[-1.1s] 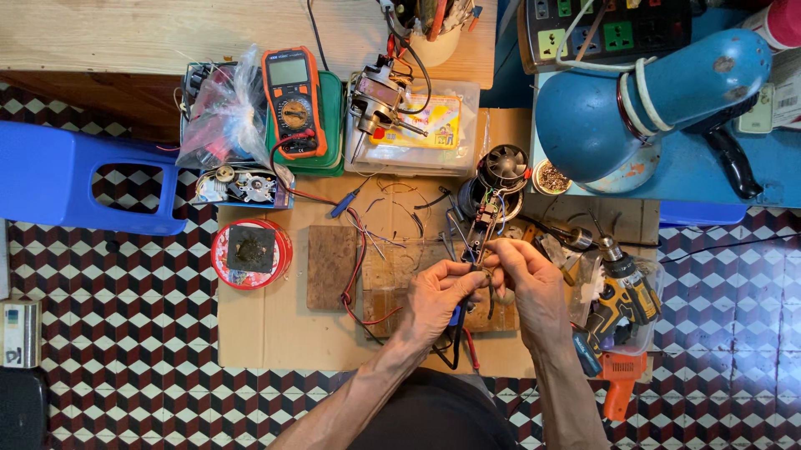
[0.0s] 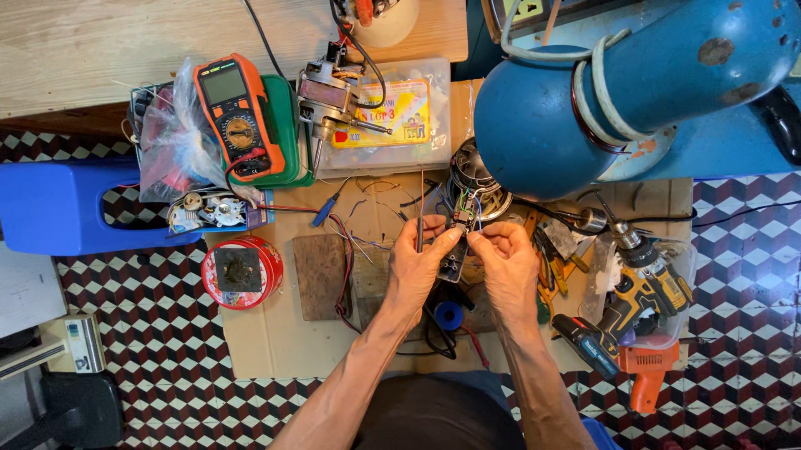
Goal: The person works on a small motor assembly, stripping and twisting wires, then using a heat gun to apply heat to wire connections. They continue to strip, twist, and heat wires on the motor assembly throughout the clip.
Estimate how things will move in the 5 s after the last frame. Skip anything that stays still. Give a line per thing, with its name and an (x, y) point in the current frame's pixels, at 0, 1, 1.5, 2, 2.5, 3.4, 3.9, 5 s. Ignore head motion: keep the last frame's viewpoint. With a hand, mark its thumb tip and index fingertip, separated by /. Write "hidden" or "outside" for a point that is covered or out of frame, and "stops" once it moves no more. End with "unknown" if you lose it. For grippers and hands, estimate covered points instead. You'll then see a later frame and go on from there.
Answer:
black power cord: (438, 340) (433, 352) (445, 344) (437, 359) (435, 360) (434, 361) (435, 361) (440, 360)
left hand: (455, 234)/(442, 221) (442, 270)/(452, 262) (460, 284)/(460, 272) (454, 279)/(463, 280) (444, 273)/(453, 288) (449, 273)/(459, 285) (452, 268)/(458, 285) (449, 266)/(463, 280)
right hand: (475, 236)/(485, 230) (463, 240)/(457, 232) (480, 241)/(478, 237) (505, 244)/(496, 250) (473, 253)/(467, 245) (464, 259)/(470, 237) (466, 254)/(475, 239) (481, 255)/(466, 254)

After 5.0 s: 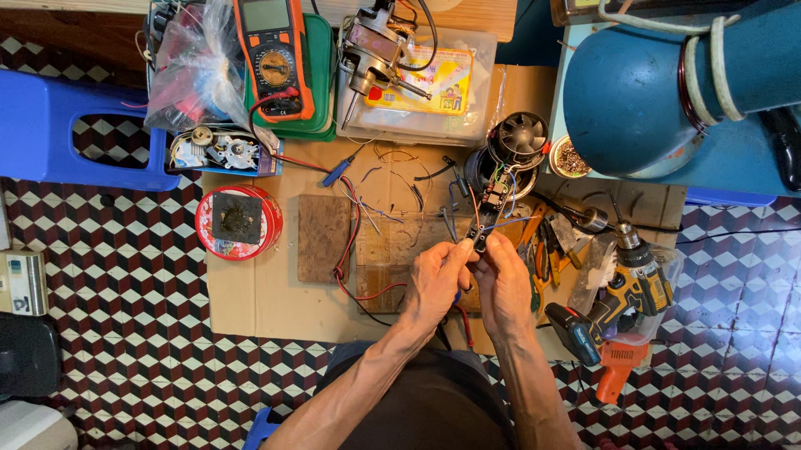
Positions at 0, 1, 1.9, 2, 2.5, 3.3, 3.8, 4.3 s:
black power cord: (443, 335) (443, 338) (446, 338) (445, 338) (452, 324) (444, 302) stops
left hand: (466, 245)/(474, 262) (470, 244)/(471, 265) (471, 247)/(468, 265) (469, 246)/(468, 263) (462, 260)/(472, 263) (431, 259)/(446, 253) (343, 275)/(341, 273) (441, 265)/(446, 252)
right hand: (496, 240)/(480, 237) (490, 241)/(479, 232) (484, 239)/(477, 238) (483, 238)/(476, 239) (487, 232)/(483, 234) (487, 229)/(480, 232) (488, 219)/(483, 221) (485, 224)/(477, 226)

